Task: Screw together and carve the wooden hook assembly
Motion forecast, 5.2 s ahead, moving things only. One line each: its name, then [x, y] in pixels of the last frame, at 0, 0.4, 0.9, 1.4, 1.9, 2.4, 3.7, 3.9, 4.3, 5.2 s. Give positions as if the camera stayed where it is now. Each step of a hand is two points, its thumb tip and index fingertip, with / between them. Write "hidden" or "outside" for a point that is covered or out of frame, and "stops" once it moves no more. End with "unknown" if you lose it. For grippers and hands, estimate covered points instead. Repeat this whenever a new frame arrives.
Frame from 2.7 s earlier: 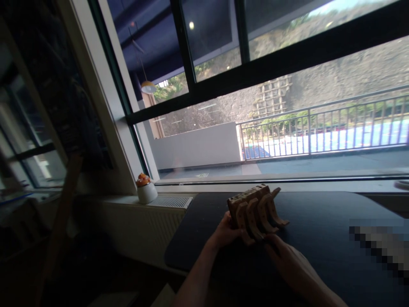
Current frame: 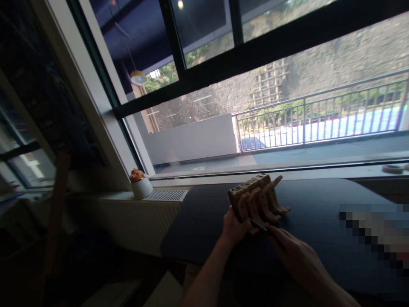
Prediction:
black-handled screwdriver: [269, 233] [269, 236] [263, 235] [259, 231] [262, 227] [260, 228] [263, 227] [258, 227] [259, 227] [262, 229]
right hand: [273, 237]/[264, 227] [268, 236]/[261, 226] [262, 233]/[255, 225] [260, 234]/[250, 227] [263, 232]/[255, 217] [265, 230]/[254, 222] [272, 236]/[257, 221] [264, 233]/[255, 229] [253, 229]/[253, 227] [264, 236]/[253, 219]

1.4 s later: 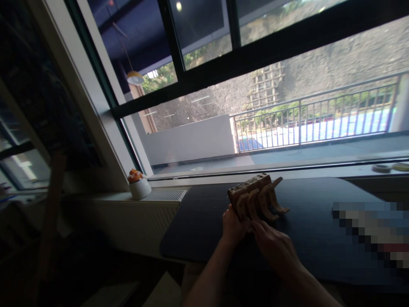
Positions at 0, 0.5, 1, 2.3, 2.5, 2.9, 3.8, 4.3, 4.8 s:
black-handled screwdriver: [257, 229] [260, 225] [258, 226] [260, 224] [255, 225] [257, 224] [259, 226] [266, 216] [258, 225]
right hand: [258, 231]/[248, 225] [261, 230]/[252, 215] [262, 227]/[252, 220] [269, 233]/[255, 219] [262, 231]/[253, 226] [251, 227]/[251, 225] [261, 233]/[251, 217] [256, 215]/[259, 215] [259, 225]/[254, 225]

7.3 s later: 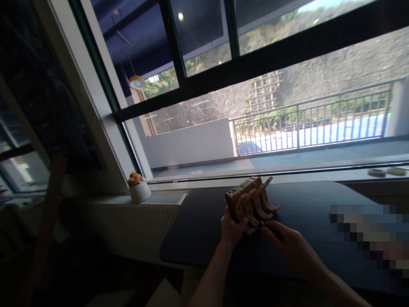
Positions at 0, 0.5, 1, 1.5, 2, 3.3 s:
black-handled screwdriver: [270, 230] [263, 226] [259, 225] [257, 223] [257, 223] [259, 219]
right hand: [263, 228]/[261, 227] [261, 225]/[257, 221] [259, 224]/[255, 221] [259, 221]/[255, 219] [265, 223]/[252, 218] [257, 219]/[254, 211]

